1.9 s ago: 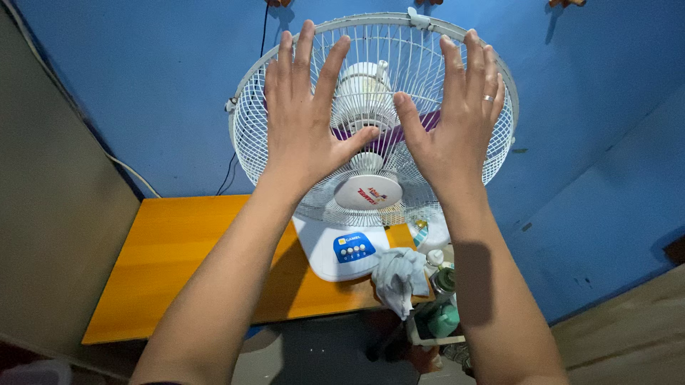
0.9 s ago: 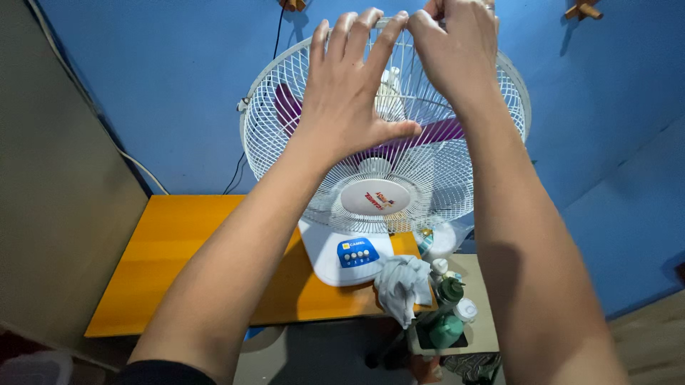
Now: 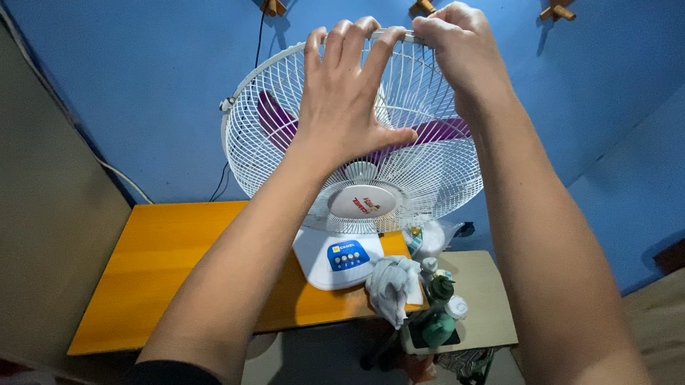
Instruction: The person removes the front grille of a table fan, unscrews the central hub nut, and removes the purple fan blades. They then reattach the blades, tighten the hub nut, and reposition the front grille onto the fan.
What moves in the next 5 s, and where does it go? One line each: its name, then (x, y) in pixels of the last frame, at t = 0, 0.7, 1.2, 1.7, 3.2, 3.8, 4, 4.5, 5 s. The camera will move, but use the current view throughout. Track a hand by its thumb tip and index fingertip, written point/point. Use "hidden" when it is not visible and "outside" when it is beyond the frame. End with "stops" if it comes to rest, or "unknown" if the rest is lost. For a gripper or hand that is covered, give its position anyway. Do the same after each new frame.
white wire front grille: (360, 158) (358, 159) (358, 159) (355, 157) (374, 147) (371, 150) (366, 154) (390, 152) (380, 159)
left hand: (412, 138)/(398, 30) (410, 136)/(400, 32) (408, 137)/(409, 36) (410, 139)/(410, 34) (251, 109)/(229, 97) (239, 110)/(224, 100) (227, 170)/(248, 164) (278, 207)/(305, 214) (290, 218)/(317, 221)
right hand: (420, 23)/(420, 29) (421, 31)/(426, 25) (435, 38)/(436, 23) (463, 22)/(463, 8) (251, 143)/(250, 73) (251, 145)/(249, 75) (247, 146)/(246, 84) (325, 261)/(326, 264) (358, 246)/(358, 238)

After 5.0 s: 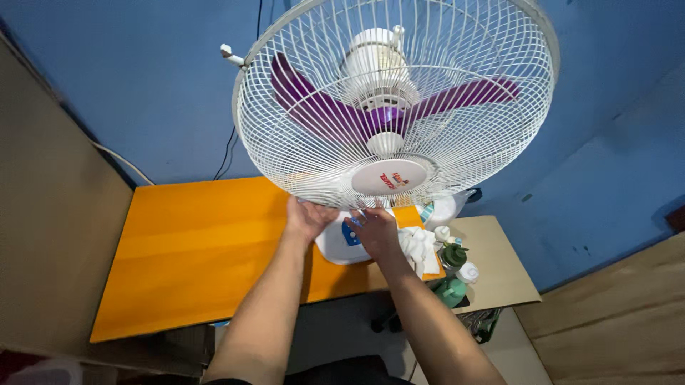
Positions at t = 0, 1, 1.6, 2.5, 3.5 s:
white wire front grille: (392, 120) (401, 117) (406, 113) (375, 103) (377, 102)
left hand: (298, 184)/(326, 187) (267, 158)/(281, 165) (258, 156)/(272, 156) (530, 107)/(560, 32) (528, 115)/(552, 42)
right hand: (370, 211)/(369, 203) (357, 208)/(348, 202) (356, 203)/(343, 194) (532, 120)/(523, 125) (533, 123)/(519, 126)

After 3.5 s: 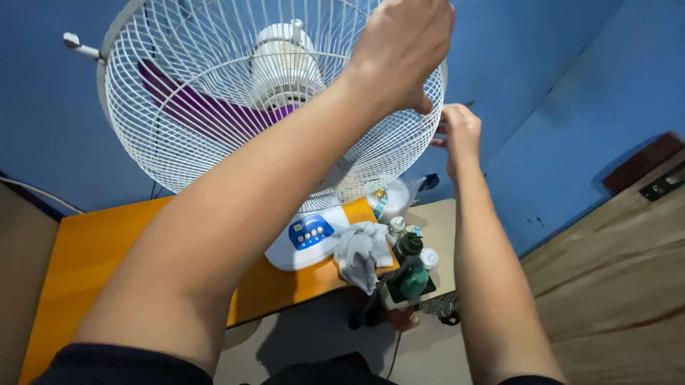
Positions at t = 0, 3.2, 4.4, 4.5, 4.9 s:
white wire front grille: (273, 112) (283, 116) (279, 120) (284, 124) (289, 118)
left hand: (421, 103)/(421, 25) (411, 65)/(390, 7) unknown
right hand: (443, 107)/(431, 110) (364, 176)/(342, 180) (378, 158)/(355, 144) (383, 158)/(358, 146) (386, 148)/(358, 136)

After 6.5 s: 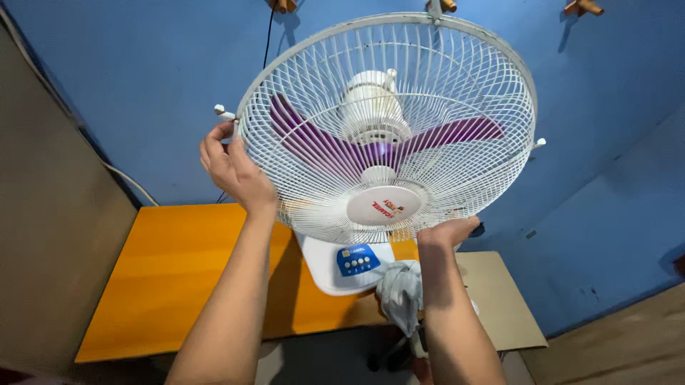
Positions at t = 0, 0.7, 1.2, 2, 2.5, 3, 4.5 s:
white wire front grille: (387, 148) (392, 165) (385, 166) (255, 236) (174, 286) (186, 279) (204, 271)
left hand: (236, 136)/(233, 127) (239, 123)/(241, 137) (212, 133)/(230, 129) (92, 195)/(112, 194) (31, 291)/(43, 290) (91, 335)/(60, 316) (107, 288)/(73, 282)
right hand: (476, 210)/(465, 191) (475, 225)/(464, 206) (486, 227)/(470, 207) (395, 248)/(369, 244) (308, 271)/(301, 280) (293, 290)/(287, 278) (319, 266)/(316, 263)

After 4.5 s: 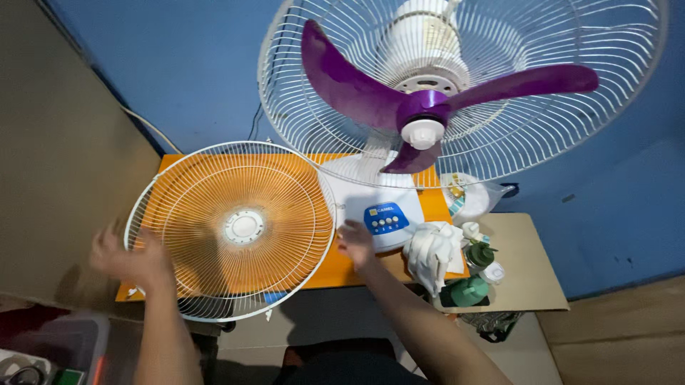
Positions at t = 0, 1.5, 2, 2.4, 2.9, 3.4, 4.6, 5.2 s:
left hand: (142, 232)/(108, 223) (262, 110)/(286, 106) (299, 119)/(279, 99) (354, 91)/(335, 71) (400, 120)/(396, 91) stops
right hand: (348, 222)/(344, 218) (554, 136)/(540, 126) (444, 151)/(463, 141) (410, 136)/(435, 139) (409, 131)/(431, 142) (403, 127)/(422, 142) (435, 122)/(412, 132) (423, 129)/(416, 150)

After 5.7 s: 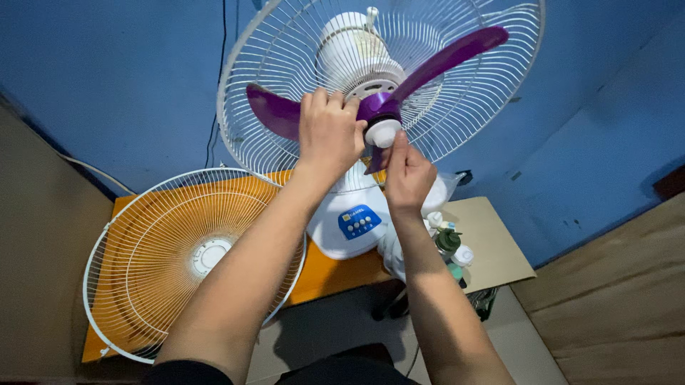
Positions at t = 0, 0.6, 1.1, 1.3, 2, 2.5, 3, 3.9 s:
right hand: (394, 132)/(391, 138) (393, 136)/(396, 141) (375, 149)/(398, 137) (377, 140)/(392, 139) (386, 125)/(386, 148) (380, 135)/(389, 145) (377, 137)/(394, 131) (389, 130)/(387, 140)

